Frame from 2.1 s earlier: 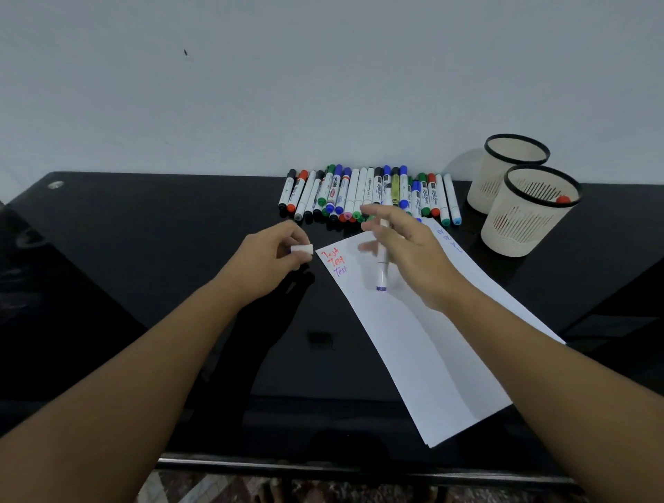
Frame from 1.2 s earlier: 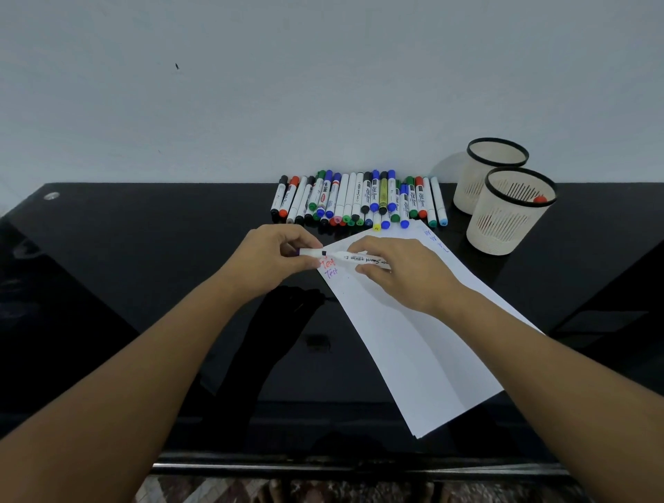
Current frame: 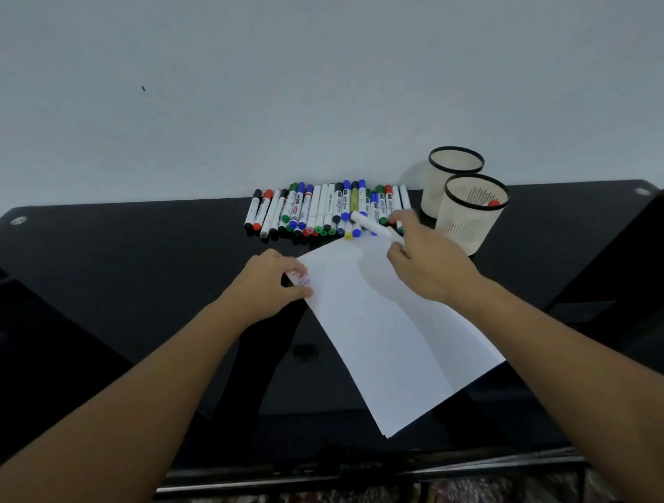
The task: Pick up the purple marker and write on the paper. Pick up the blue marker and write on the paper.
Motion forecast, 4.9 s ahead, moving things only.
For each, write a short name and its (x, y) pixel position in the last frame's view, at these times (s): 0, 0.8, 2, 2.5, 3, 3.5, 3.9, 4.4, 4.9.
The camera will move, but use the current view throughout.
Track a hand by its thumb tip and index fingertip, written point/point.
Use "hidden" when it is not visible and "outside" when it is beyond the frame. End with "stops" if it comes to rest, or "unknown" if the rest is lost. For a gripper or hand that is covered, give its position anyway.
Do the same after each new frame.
white marker with purple end: (382, 230) (492, 163) (472, 192) stops
blue whiteboard marker: (373, 208) (373, 208) (372, 213) (375, 225) (373, 236) (336, 268) (335, 269) (354, 271) (352, 276)
blue marker cap: (373, 197) (373, 197) (371, 198) (372, 211) (355, 222) (314, 258) (319, 263) (338, 266) (337, 270)
left hand: (311, 289)/(306, 269) (319, 296)/(306, 271) (313, 295)/(303, 269) (314, 294)/(304, 269) (307, 280)/(301, 263) (303, 258)/(309, 256) (311, 265)/(316, 257) (336, 268)/(342, 264) (335, 271)/(339, 268)
right hand: (391, 242)/(389, 221) (488, 160)/(483, 165) (367, 235)/(364, 225) (366, 245)/(369, 230) (393, 250)/(380, 237) (339, 273)/(338, 273) (329, 268)/(326, 263) (347, 268)/(343, 272) (346, 274)/(344, 277)

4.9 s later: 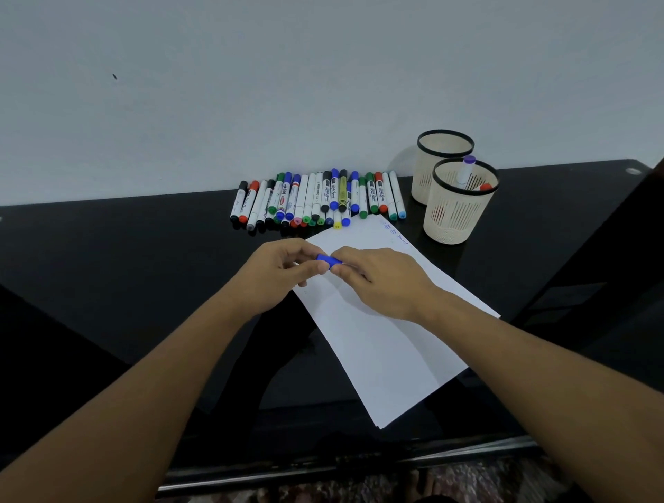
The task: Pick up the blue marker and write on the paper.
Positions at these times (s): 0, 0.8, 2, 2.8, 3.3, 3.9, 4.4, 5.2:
blue whiteboard marker: (343, 265) (354, 248) (332, 255) (322, 263) (328, 261) (332, 261) stops
blue marker cap: (328, 260) (305, 258) hidden hidden hidden hidden hidden hidden
left hand: (325, 261)/(329, 257) (300, 261)/(307, 249) (281, 280)/(278, 264) stops
right hand: (336, 263)/(336, 267) (344, 240)/(339, 235) (305, 261)/(304, 262) (300, 270)/(304, 273) (304, 267)/(310, 274) (310, 267)/(311, 270) stops

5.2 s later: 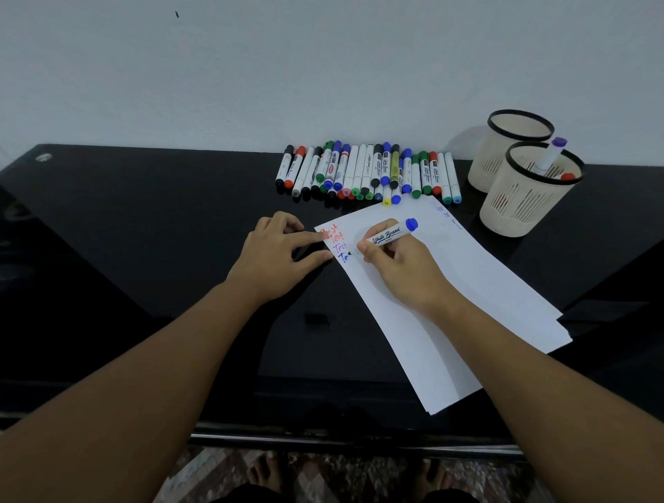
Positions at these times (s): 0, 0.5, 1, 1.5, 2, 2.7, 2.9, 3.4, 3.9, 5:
blue whiteboard marker: (385, 238) (384, 237) (390, 234) (389, 229) (386, 219) (369, 231) (365, 234) (373, 237) (381, 225) (615, 115)
blue marker cap: hidden hidden hidden (293, 244) (289, 233) (307, 233) (316, 232) (341, 233) (357, 222) outside
left hand: (327, 251)/(324, 232) (328, 250)/(323, 232) (327, 251)/(323, 231) (304, 246)/(303, 201) (299, 235)/(296, 212) (313, 249)/(315, 223) (321, 249)/(319, 213) (346, 238)/(347, 214) (362, 231)/(371, 201) (463, 218)/(461, 182)
right hand: (361, 239)/(362, 241) (361, 238)/(363, 241) (365, 235)/(365, 241) (374, 249)/(371, 203) (375, 230)/(378, 187) (380, 237)/(365, 221) (378, 240)/(361, 223) (373, 241)/(363, 228) (382, 228)/(371, 216) (610, 111)/(645, 102)

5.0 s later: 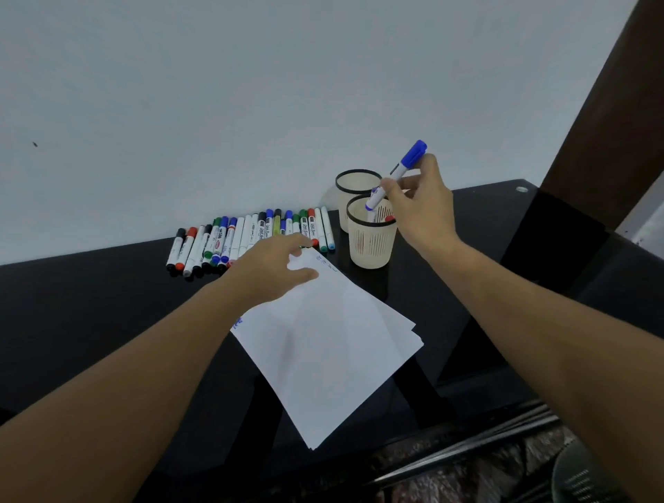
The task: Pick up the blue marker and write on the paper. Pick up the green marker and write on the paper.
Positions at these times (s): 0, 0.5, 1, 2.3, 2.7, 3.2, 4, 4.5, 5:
blue whiteboard marker: (395, 175) (356, 212) stops
blue marker cap: (414, 155) (354, 210) stops
yellow-green marker: (276, 224) (276, 224) (276, 224) (276, 231) (281, 239) (248, 290) (250, 307) (283, 279) (287, 291)
black marker cap: hidden hidden hidden hidden hidden (211, 291) (226, 309) (188, 310) (210, 318)
left hand: (316, 270)/(312, 240) (275, 279)/(270, 253) (231, 307)/(217, 280) (228, 304)/(214, 278) (226, 299)/(210, 270) (213, 297)/(216, 281) (236, 311)/(233, 313) (203, 313)/(204, 314) (222, 322)/(221, 316)
right hand: (385, 176)/(403, 167) (362, 192)/(374, 173) (274, 267)/(267, 246) (281, 244)/(276, 239) (292, 242)/(279, 244) (282, 283)/(256, 285) (248, 307)/(254, 300) (268, 284)/(269, 274) (281, 264)/(281, 268)

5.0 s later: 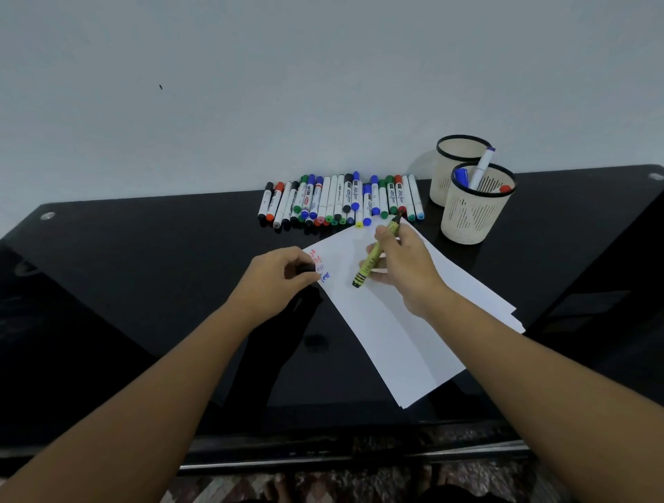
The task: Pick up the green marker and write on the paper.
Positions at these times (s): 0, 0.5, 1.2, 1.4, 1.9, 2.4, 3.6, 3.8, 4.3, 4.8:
yellow-green marker: (376, 254) (361, 243) (369, 257) (367, 262) (366, 260) (367, 261) (369, 261) stops
left hand: (316, 273)/(315, 267) (299, 279)/(309, 261) (298, 280)/(310, 259) (310, 283)/(314, 263) (316, 286)/(316, 269) stops
right hand: (380, 224)/(375, 229) (350, 264)/(356, 246) (349, 255)/(348, 261) (343, 261)/(346, 264) (343, 261)/(345, 268) (346, 260)/(347, 268) (350, 260)/(350, 269) stops

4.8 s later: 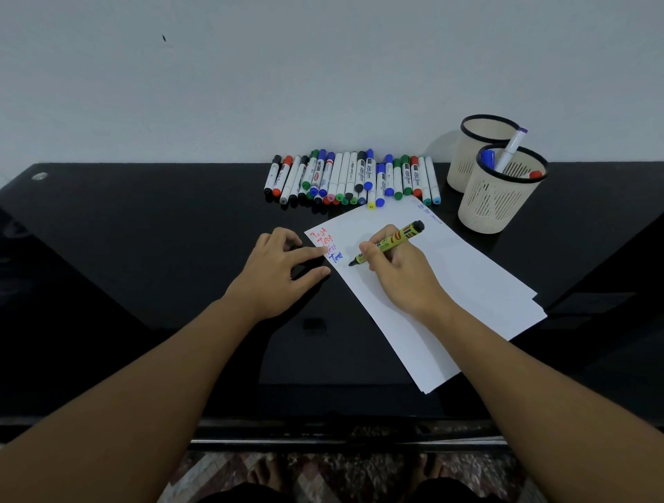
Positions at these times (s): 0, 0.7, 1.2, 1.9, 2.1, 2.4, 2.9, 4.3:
yellow-green marker: (388, 243) (368, 246) (375, 246) (384, 257) (385, 258) (388, 263) (407, 253) (491, 260)
black marker cap: hidden hidden (319, 237) (338, 249) (351, 253) (359, 257) (376, 242) (471, 242)
stack of white paper: (421, 288) (421, 288) (421, 288) (421, 288) (421, 288) (421, 288) (421, 288) (396, 289)
left hand: (325, 268)/(323, 248) (299, 257)/(309, 232) (316, 252)/(319, 232) (331, 255)/(342, 239) (344, 259)/(352, 241) (356, 261)/(363, 248) (372, 246)/(380, 232) (355, 277)/(343, 238)
right hand: (365, 239)/(367, 251) (380, 267)/(354, 216) (367, 252)/(366, 236) (384, 263)/(369, 246) (385, 263)/(371, 244) (384, 265)/(390, 265) (397, 255)/(404, 256) (488, 263)/(495, 256)

